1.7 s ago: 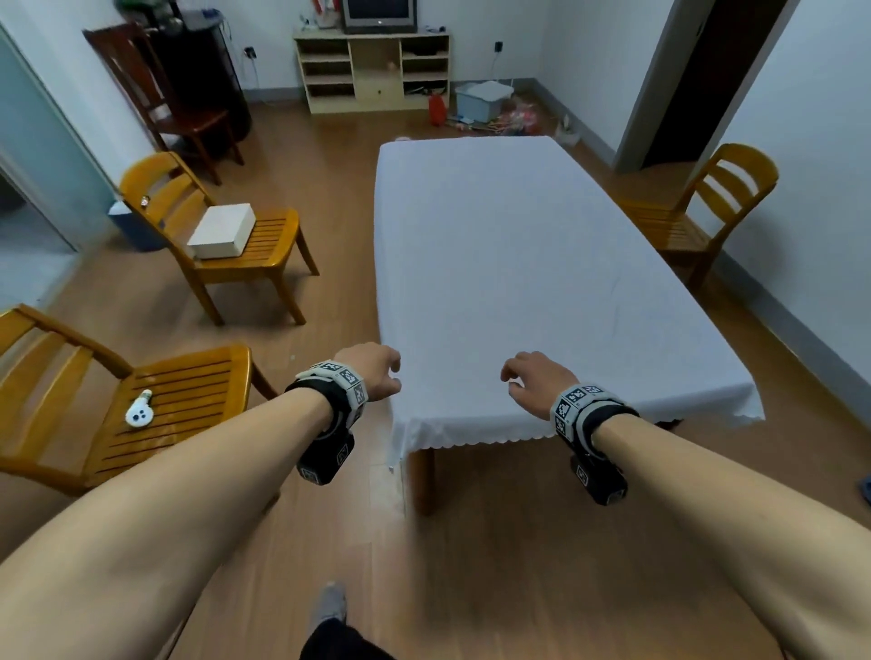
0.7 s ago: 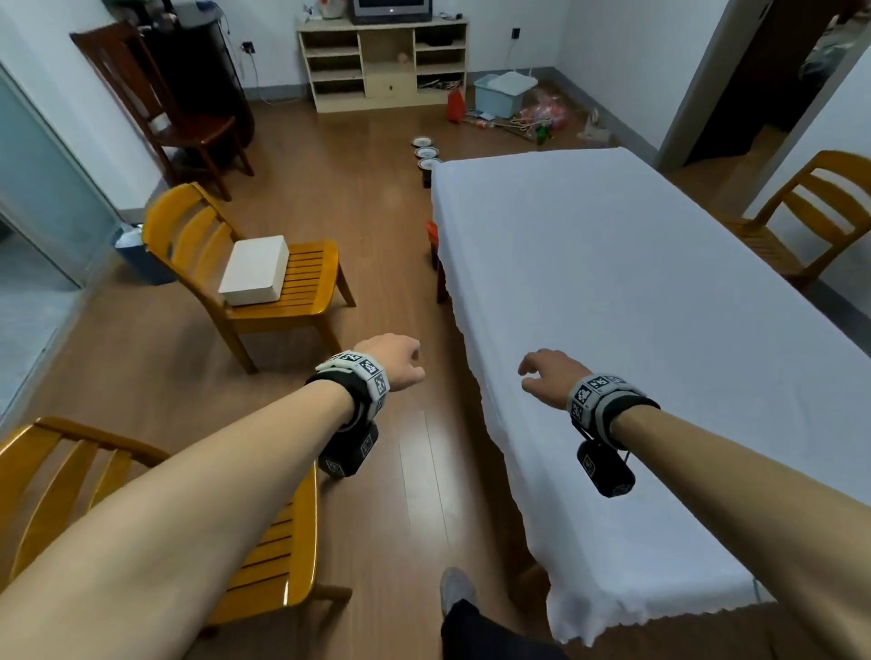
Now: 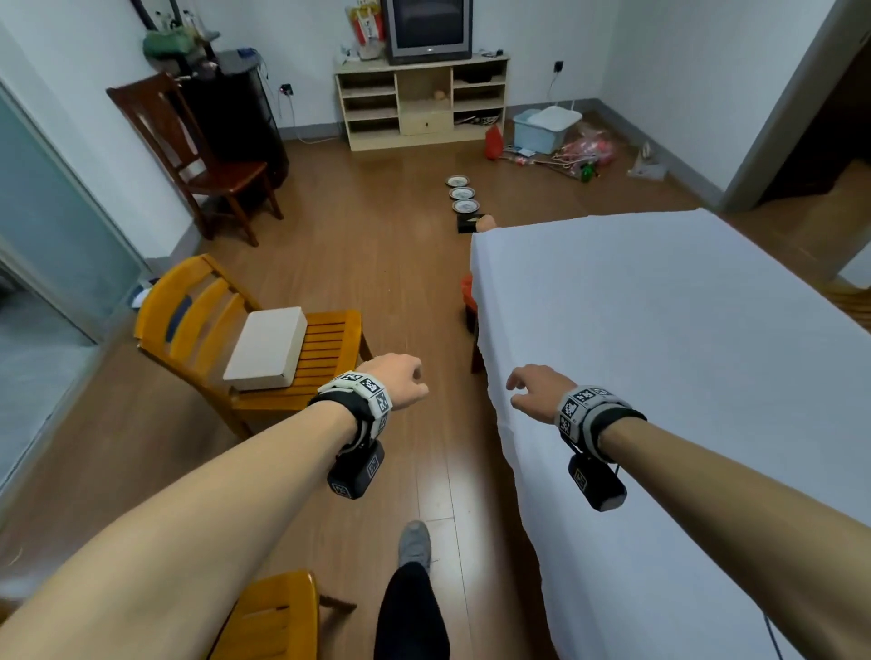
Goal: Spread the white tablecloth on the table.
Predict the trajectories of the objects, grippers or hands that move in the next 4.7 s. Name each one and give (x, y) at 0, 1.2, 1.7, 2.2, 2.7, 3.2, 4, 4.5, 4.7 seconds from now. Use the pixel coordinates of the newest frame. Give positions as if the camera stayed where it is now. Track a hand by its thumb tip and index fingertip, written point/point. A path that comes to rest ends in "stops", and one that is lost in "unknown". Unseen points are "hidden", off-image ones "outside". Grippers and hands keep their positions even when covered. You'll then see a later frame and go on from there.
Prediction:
white tablecloth: (680, 381) (680, 381) (680, 381) (680, 381) (680, 381) (680, 381) (572, 235) (576, 231) (667, 423)
left hand: (427, 386)/(419, 380) (423, 171)/(422, 176) (417, 129)/(417, 133) (448, 119)/(449, 124) (519, 148)/(522, 155) (499, 197)/(505, 207) (494, 233)/(501, 244) (492, 233)/(499, 243) (484, 238)/(489, 247)
right hand: (516, 396)/(509, 387) (474, 193)/(472, 195) (451, 147)/(452, 150) (477, 140)/(478, 145) (520, 181)/(523, 186) (465, 220)/(465, 224) (478, 246)/(475, 252) (462, 244)/(463, 241) (453, 248)/(456, 246)

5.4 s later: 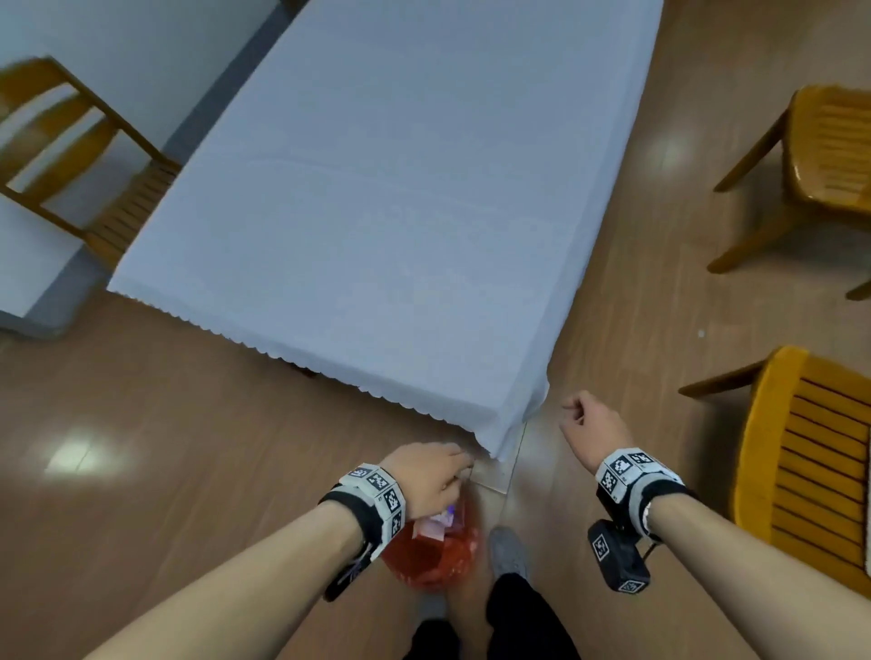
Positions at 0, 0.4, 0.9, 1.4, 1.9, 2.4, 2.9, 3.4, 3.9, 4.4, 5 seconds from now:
white tablecloth: (429, 170) (429, 170) (429, 170) (429, 170) (429, 170) (217, 152) (537, 153) stops
left hand: (458, 482)/(465, 469) (275, 401)/(289, 382) (98, 346)/(120, 342) (57, 336)/(74, 329) (117, 290)/(127, 285) (109, 291)/(104, 291) (79, 305)/(88, 307) (47, 208)/(50, 209) (77, 58)/(87, 60) outside outside
right hand: (570, 422)/(562, 411) (453, 326)/(447, 302) (234, 315)/(234, 298) (142, 288)/(146, 271) (158, 259)/(173, 237) (127, 265)/(149, 246) (97, 270)/(109, 243) (139, 214)/(155, 191) (153, 96)/(173, 81) outside outside

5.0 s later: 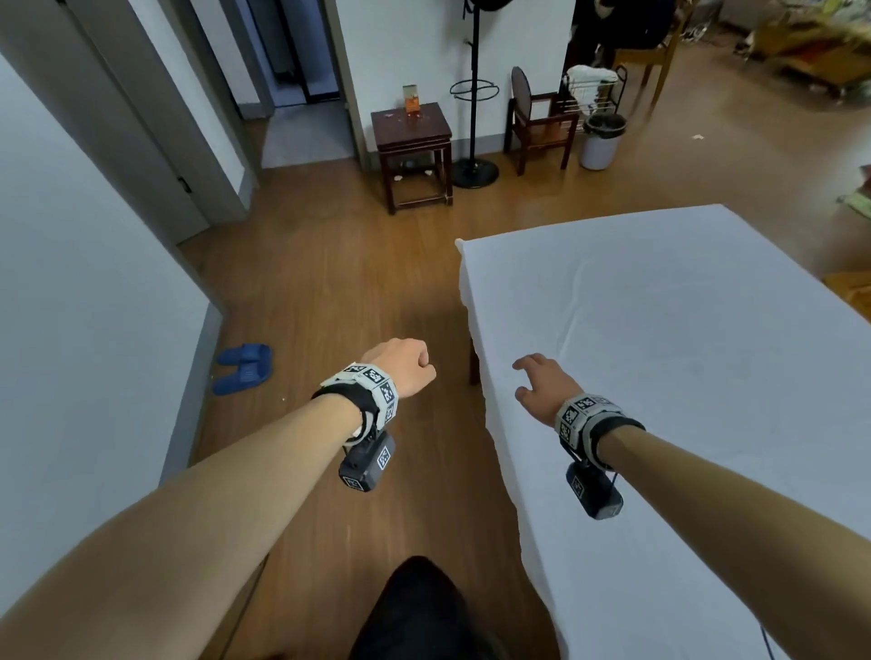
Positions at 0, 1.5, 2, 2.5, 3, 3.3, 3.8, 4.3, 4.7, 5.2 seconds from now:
white tablecloth: (694, 381) (638, 322) (626, 346) (626, 353) (654, 369) (654, 369) (654, 369) (654, 369) (654, 369) (691, 379)
left hand: (429, 365)/(425, 368) (470, 234)/(467, 244) (461, 235)/(469, 234) (454, 244)/(456, 243) (452, 197)/(454, 199) (500, 189)/(499, 193) (559, 158)/(559, 162) (631, 152)/(630, 154) (679, 167)/(680, 172) (714, 202)/(723, 209)
right hand: (521, 387)/(516, 364) (484, 251)/(500, 249) (477, 247)/(499, 250) (454, 245)/(475, 241) (449, 235)/(467, 231) (488, 244)/(510, 246) (550, 205)/(568, 212) (646, 198)/(664, 204) (690, 196)/(709, 203) (715, 200)/(730, 216)

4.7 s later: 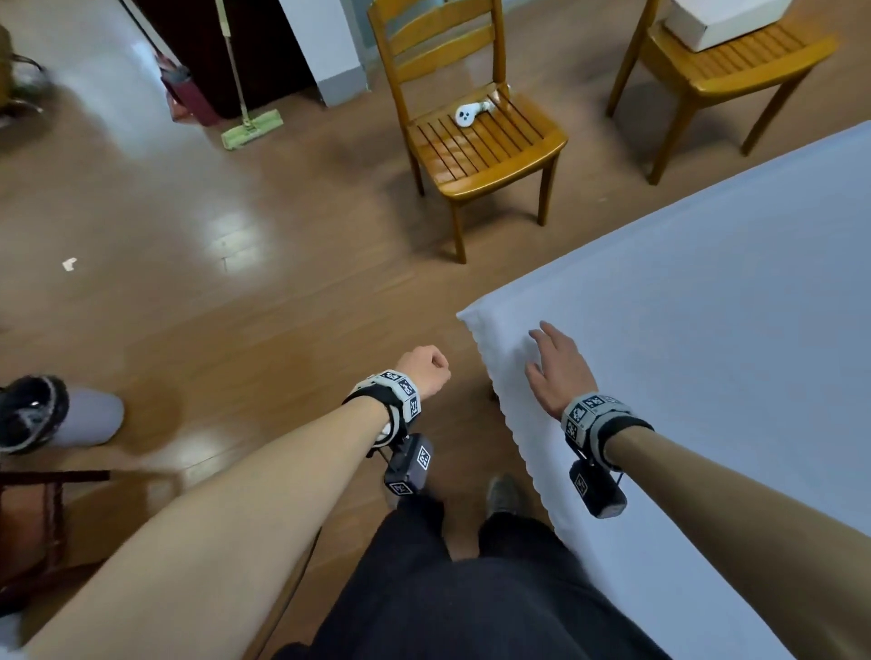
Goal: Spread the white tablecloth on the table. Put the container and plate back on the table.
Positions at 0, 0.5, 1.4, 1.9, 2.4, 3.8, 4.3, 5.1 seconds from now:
white tablecloth: (735, 347) (825, 399) outside stops
left hand: (443, 373)/(448, 371) (471, 313)/(472, 301) (497, 113)/(495, 118) outside outside outside outside outside
right hand: (531, 363)/(535, 333) (520, 322)/(540, 303) (538, 181)/(559, 177) outside/(637, 11) outside outside outside outside

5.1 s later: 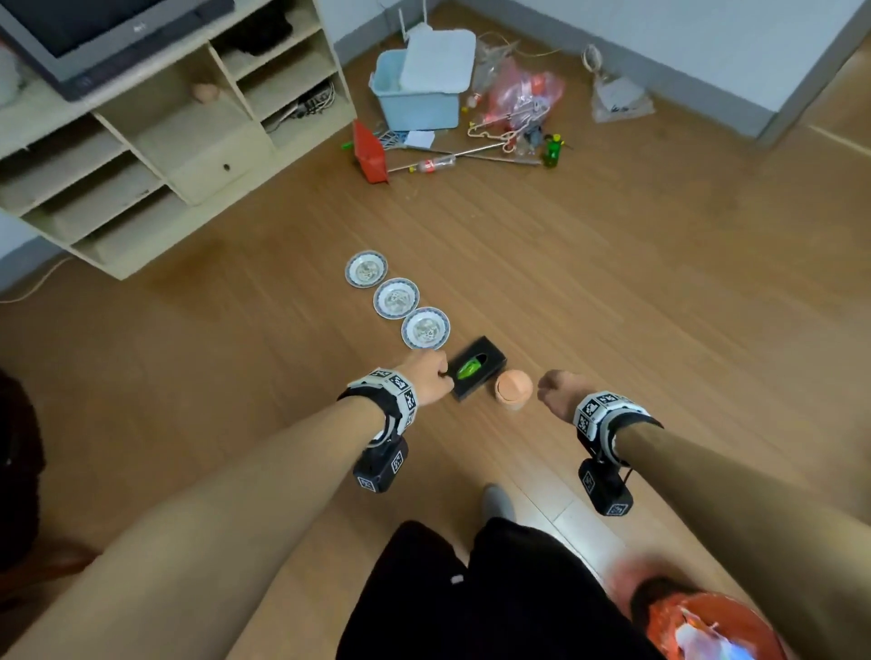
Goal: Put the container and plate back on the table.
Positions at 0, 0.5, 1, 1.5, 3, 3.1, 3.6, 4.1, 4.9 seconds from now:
black tissue box: (474, 367) (474, 367) (474, 367) (474, 367) (483, 365) (487, 360) (539, 353) (827, 461) outside
small peach swing-lid container: (513, 389) (513, 389) (513, 389) (513, 389) (515, 395) (520, 397) (583, 425) outside hidden
left hand: (450, 378)/(443, 367) (448, 320)/(452, 316) (449, 353)/(455, 347) (458, 370)/(457, 352) (469, 365)/(467, 352) (472, 360)/(469, 346) (516, 353)/(515, 328) (801, 461)/(789, 398) outside
right hand: (544, 389)/(543, 385) (515, 368)/(519, 366) (500, 408)/(511, 408) (501, 400)/(523, 400) (520, 407)/(536, 403) (523, 411)/(540, 407) (585, 454)/(617, 454) outside unknown

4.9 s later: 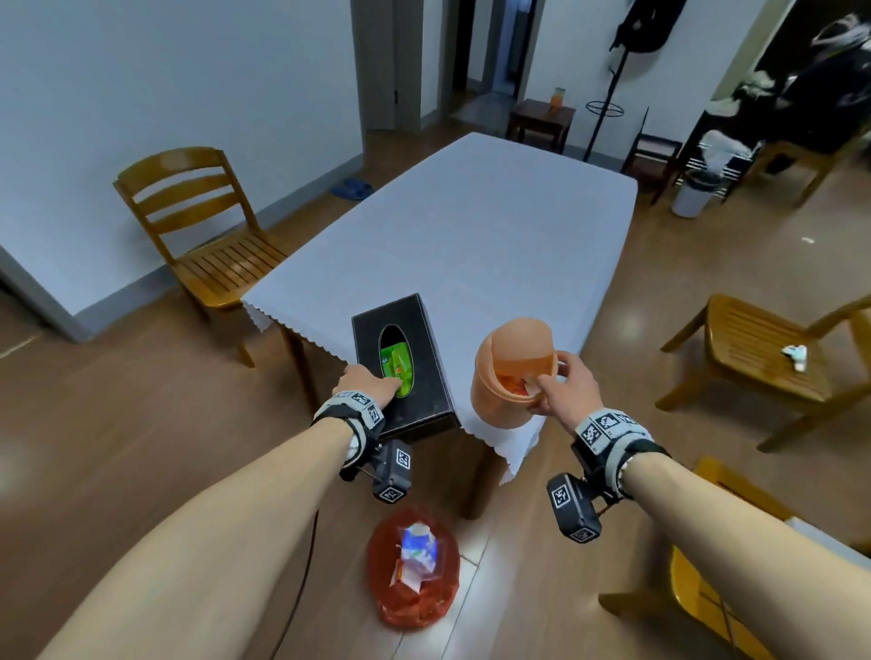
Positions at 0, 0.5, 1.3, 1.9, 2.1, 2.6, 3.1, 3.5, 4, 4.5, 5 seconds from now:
black tissue box: (403, 367) (428, 320) (410, 303) (410, 316) (405, 315) (403, 313) (403, 313) (403, 313) (403, 313) hidden hidden
small peach swing-lid container: (513, 372) (507, 311) (456, 261) (443, 271) (443, 269) (438, 268) (438, 268) (438, 268) (438, 268) hidden hidden
left hand: (399, 383)/(359, 380) (436, 328)/(406, 338) (420, 308)/(402, 320) (420, 318)/(408, 327) (415, 317)/(399, 325) (429, 275)/(405, 276) (433, 274)/(411, 285) (433, 323)/(411, 336) (433, 582)/(402, 613) outside unknown
right hand: (534, 377)/(547, 355) (526, 302)/(528, 291) (473, 243)/(472, 237) (468, 252)/(463, 247) (464, 247)/(461, 244) (450, 220)/(448, 222) (436, 206)/(427, 210) (431, 237)/(416, 237) (425, 434)/(406, 436) outside outside

